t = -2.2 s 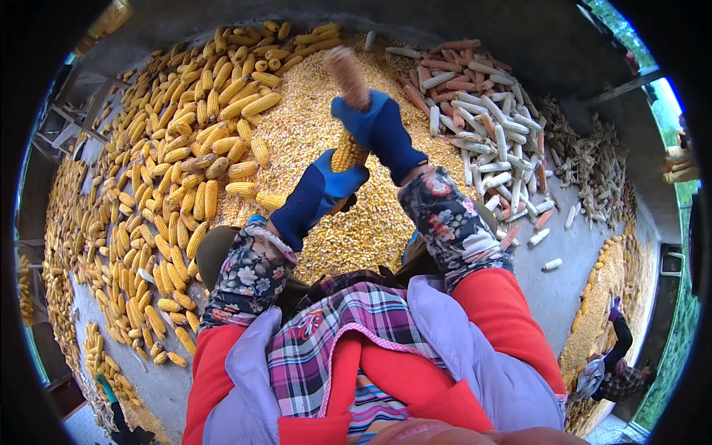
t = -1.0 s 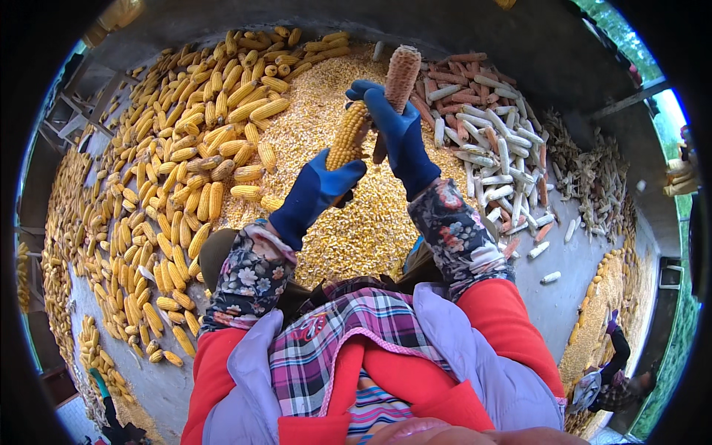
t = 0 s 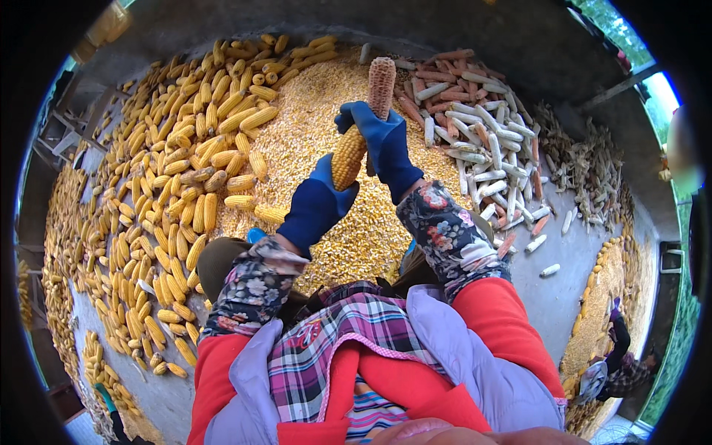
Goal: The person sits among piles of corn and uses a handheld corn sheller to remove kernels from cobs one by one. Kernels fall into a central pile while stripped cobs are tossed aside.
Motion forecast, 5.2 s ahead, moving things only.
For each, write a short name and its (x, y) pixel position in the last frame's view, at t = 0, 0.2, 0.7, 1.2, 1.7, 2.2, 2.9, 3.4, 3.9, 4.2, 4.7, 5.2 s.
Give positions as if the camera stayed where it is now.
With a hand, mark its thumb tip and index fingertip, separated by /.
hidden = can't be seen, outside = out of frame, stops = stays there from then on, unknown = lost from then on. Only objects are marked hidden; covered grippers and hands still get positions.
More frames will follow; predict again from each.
yellow corn ear: (349, 154) (346, 155) (345, 156) (337, 151) (342, 164) (348, 182) (338, 147) (333, 143) (348, 158) (341, 156) (346, 167) (328, 158)
reddish bare cob shelling tool: (379, 102) (396, 93) (373, 104) (383, 97) (387, 99) (375, 109) (391, 105) (380, 100) (378, 107) (386, 96) (364, 114) (373, 101)
left hand: (353, 181)/(338, 161) (356, 178)/(353, 176) (352, 181)/(330, 154) (348, 166)/(345, 164) (355, 171)/(360, 180) (361, 186)/(361, 200) (348, 172)/(326, 153) (350, 166)/(339, 156) (362, 184)/(345, 160) (354, 165)/(357, 169) (355, 165)/(355, 160) (336, 175)/(353, 168)
right hand: (357, 105)/(347, 108) (367, 93)/(354, 95) (346, 112)/(343, 106) (358, 99)/(343, 92) (358, 101)/(350, 95) (350, 120)/(335, 118) (371, 102)/(354, 98) (358, 103)/(346, 93) (351, 114)/(348, 104) (359, 100)/(352, 90) (344, 123)/(344, 109) (348, 121)/(350, 94)

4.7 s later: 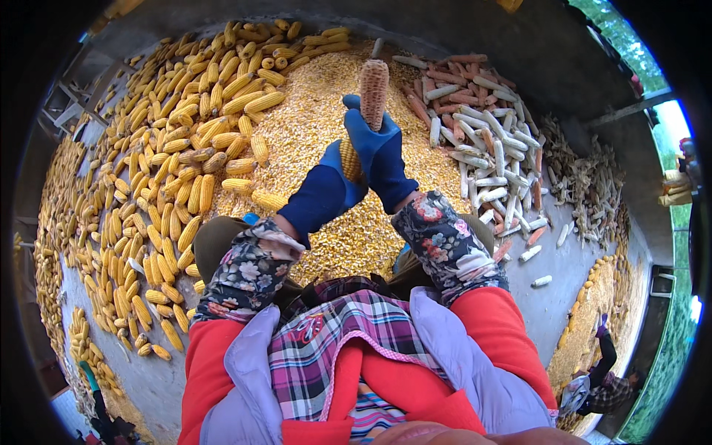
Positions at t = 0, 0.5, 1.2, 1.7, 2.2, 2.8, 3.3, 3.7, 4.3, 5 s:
yellow corn ear: (349, 157) (333, 146) (352, 189) (344, 147) (342, 132) (351, 144) (356, 148) (354, 138) (362, 155) (369, 150)
reddish bare cob shelling tool: (373, 105) (385, 91) (339, 133) (381, 109) (396, 93) (396, 88) (390, 88) (413, 83) stops
left hand: (359, 156)/(359, 151) (340, 164)/(358, 159) (356, 204)/(349, 182) (354, 168)/(328, 142) (359, 157)/(343, 140) (369, 163)/(349, 140) (374, 166)/(357, 141) (367, 163)/(355, 132) (368, 160)/(372, 158) (375, 176)/(364, 145)
right hand: (351, 111)/(353, 97) (357, 110)/(362, 83) (327, 153)/(342, 154) (361, 102)/(348, 104) (373, 89)/(358, 85) (372, 89)/(365, 87) (364, 94)/(364, 86) (388, 85)/(378, 72) (398, 79)/(377, 82) (379, 89)/(372, 95)

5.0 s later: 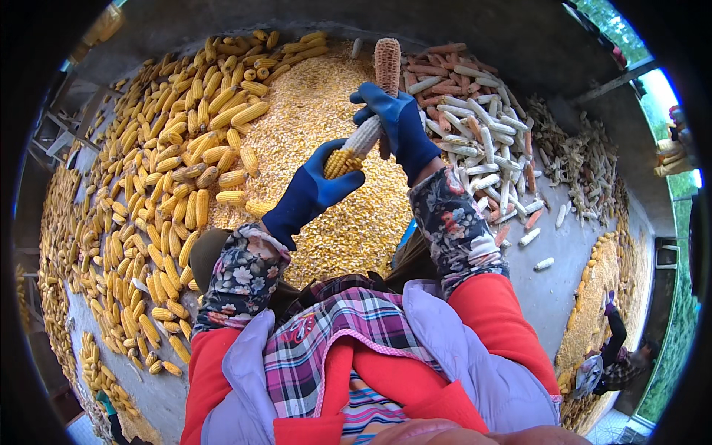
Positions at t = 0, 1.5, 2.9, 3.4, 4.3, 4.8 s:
yellow corn ear: (354, 151) (361, 140) (323, 129) (330, 134) (341, 148) (337, 150)
reddish bare cob shelling tool: (387, 85) (410, 80) (352, 94) (367, 91) stops
left hand: (361, 176)/(349, 147) (358, 160)/(349, 137) (328, 135)/(330, 134) (316, 126)/(335, 139) (324, 132)/(348, 156) (320, 131)/(347, 146)
right hand: (358, 90)/(352, 97) (401, 74)/(374, 68) (331, 106)/(329, 89) (340, 102)/(334, 83) stops

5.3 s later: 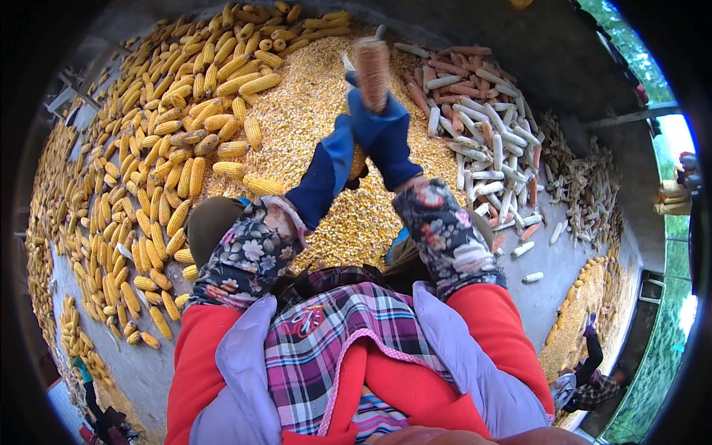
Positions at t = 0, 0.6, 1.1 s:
yellow corn ear: (356, 150) (351, 119) (343, 128)
reddish bare cob shelling tool: (373, 86) (397, 79) (388, 77)
left hand: (346, 115)/(366, 139) (333, 111)/(367, 127) (330, 110)/(360, 137)
right hand: (348, 95)/(351, 80) (369, 91)/(358, 59) (356, 81)/(358, 65)

